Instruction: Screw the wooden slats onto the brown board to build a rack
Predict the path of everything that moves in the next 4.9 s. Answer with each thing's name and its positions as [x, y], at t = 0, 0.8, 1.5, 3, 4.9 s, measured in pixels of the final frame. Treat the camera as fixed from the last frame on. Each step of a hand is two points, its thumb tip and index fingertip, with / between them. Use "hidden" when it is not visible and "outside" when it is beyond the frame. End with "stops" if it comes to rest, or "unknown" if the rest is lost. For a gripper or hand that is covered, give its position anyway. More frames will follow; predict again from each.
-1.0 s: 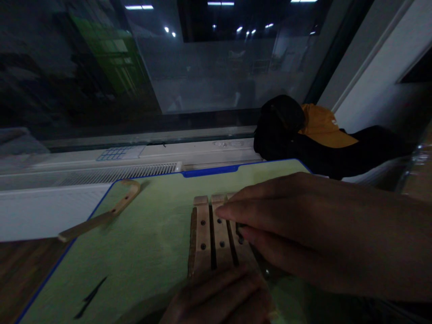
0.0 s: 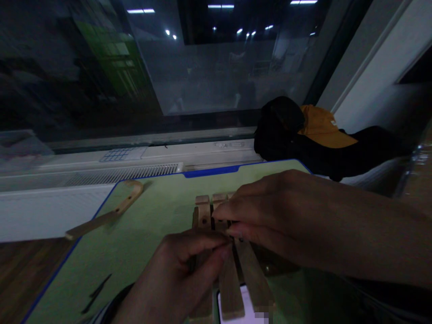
small black screwdriver tool: [233, 223] [242, 223] [243, 224] [237, 226] hidden
left hand: [229, 248]/[243, 263] [241, 266]/[258, 292] [245, 235]/[246, 229] [240, 235]/[245, 231] [241, 234]/[246, 240]
right hand: [235, 229]/[228, 233] [249, 227]/[236, 231] [248, 227]/[237, 228] [240, 239]/[235, 238] unknown

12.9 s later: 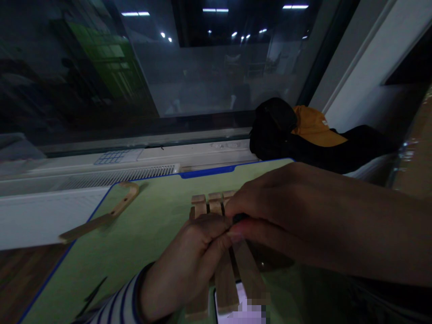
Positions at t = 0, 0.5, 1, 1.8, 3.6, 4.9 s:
small black screwdriver tool: [240, 219] hidden hidden [239, 219] [231, 224] [233, 223]
left hand: [234, 232]/[241, 250] [238, 234]/[241, 244] [239, 233]/[250, 243] [238, 231]/[243, 243] [235, 233]/[236, 242] [238, 234]/[241, 245]

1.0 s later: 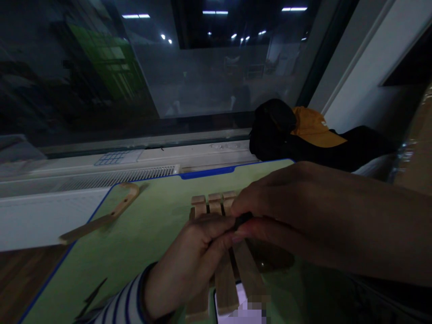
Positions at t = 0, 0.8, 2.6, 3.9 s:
small black screwdriver tool: hidden [238, 220] [231, 224] [232, 224]
left hand: [239, 233]/[250, 244] [237, 232]/[243, 244] [234, 234]/[236, 243] [238, 234]/[241, 246]

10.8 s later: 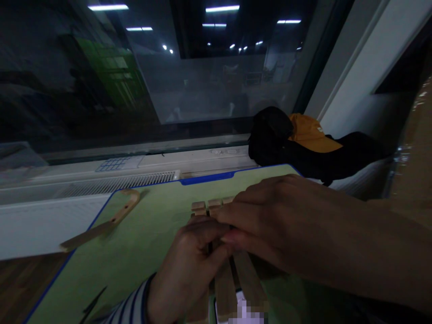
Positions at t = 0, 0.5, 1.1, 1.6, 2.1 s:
left hand: [234, 239]/[233, 250] [237, 240]/[243, 252] [234, 241]/[239, 250] [233, 238]/[243, 254] [232, 240]/[234, 252]
right hand: [234, 241]/[235, 238] [239, 235]/[244, 245] [238, 241]/[244, 244] [233, 233]/[236, 238] [234, 241]/[237, 239]

